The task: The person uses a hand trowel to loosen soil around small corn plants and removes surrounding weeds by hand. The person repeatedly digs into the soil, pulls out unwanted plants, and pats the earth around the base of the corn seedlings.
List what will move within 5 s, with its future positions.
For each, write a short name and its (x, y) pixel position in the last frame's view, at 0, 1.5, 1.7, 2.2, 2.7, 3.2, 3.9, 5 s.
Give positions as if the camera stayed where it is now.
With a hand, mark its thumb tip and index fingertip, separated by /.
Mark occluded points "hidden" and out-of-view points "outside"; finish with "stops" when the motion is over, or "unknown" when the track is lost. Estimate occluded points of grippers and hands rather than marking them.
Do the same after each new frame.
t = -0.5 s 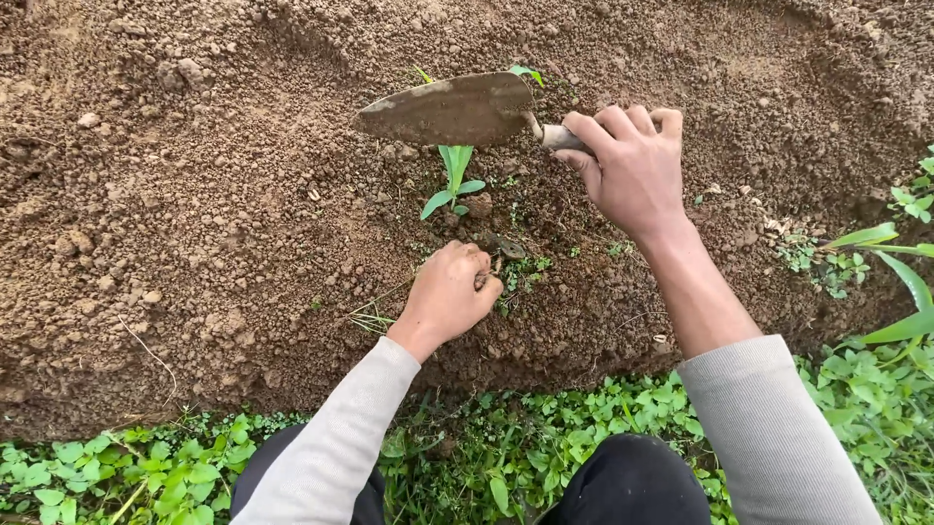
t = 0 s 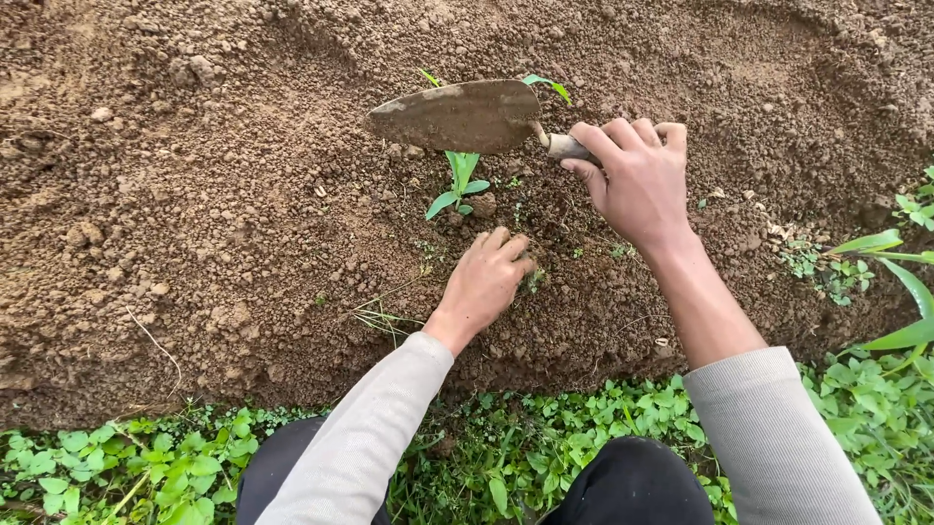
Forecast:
metal hand trowel: (470, 118) (466, 123) (467, 120) (462, 124) (468, 127) (476, 145) (692, 26) outside
left hand: (518, 269)/(525, 270) (517, 232)/(507, 197) (508, 226)/(514, 214) (507, 416)/(507, 361) (440, 243)/(436, 243) (478, 277)/(469, 273) (434, 220)/(406, 166) (431, 228)/(408, 171)
right hand: (564, 162)/(575, 128) (558, 161)/(568, 133) (561, 159)/(570, 131) (557, 161)/(566, 137) (558, 173)/(571, 146) (568, 194)/(579, 173) (692, 118)/(697, 124) (572, 38)/(582, 37)

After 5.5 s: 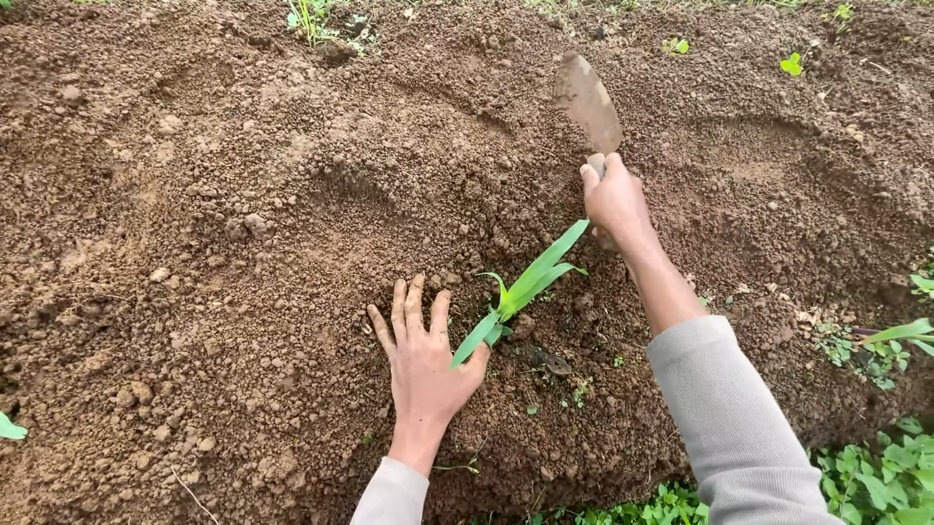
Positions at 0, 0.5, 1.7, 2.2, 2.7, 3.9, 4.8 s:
metal hand trowel: (591, 111) (569, 179) (553, 58) (519, 134) (427, 145) (671, 188) (673, 191)
left hand: (477, 349)/(447, 295) (478, 347)/(448, 295) (472, 330)/(449, 299) (479, 328)/(445, 295) (460, 328)/(438, 295) (505, 252)/(491, 218) (528, 381)/(512, 326)
right hand: (578, 178)/(587, 179) (556, 227)/(569, 235) (564, 139)/(587, 137) (531, 212)/(540, 215) (485, 222)/(501, 206) (672, 263)/(678, 285) (673, 264)/(675, 283)

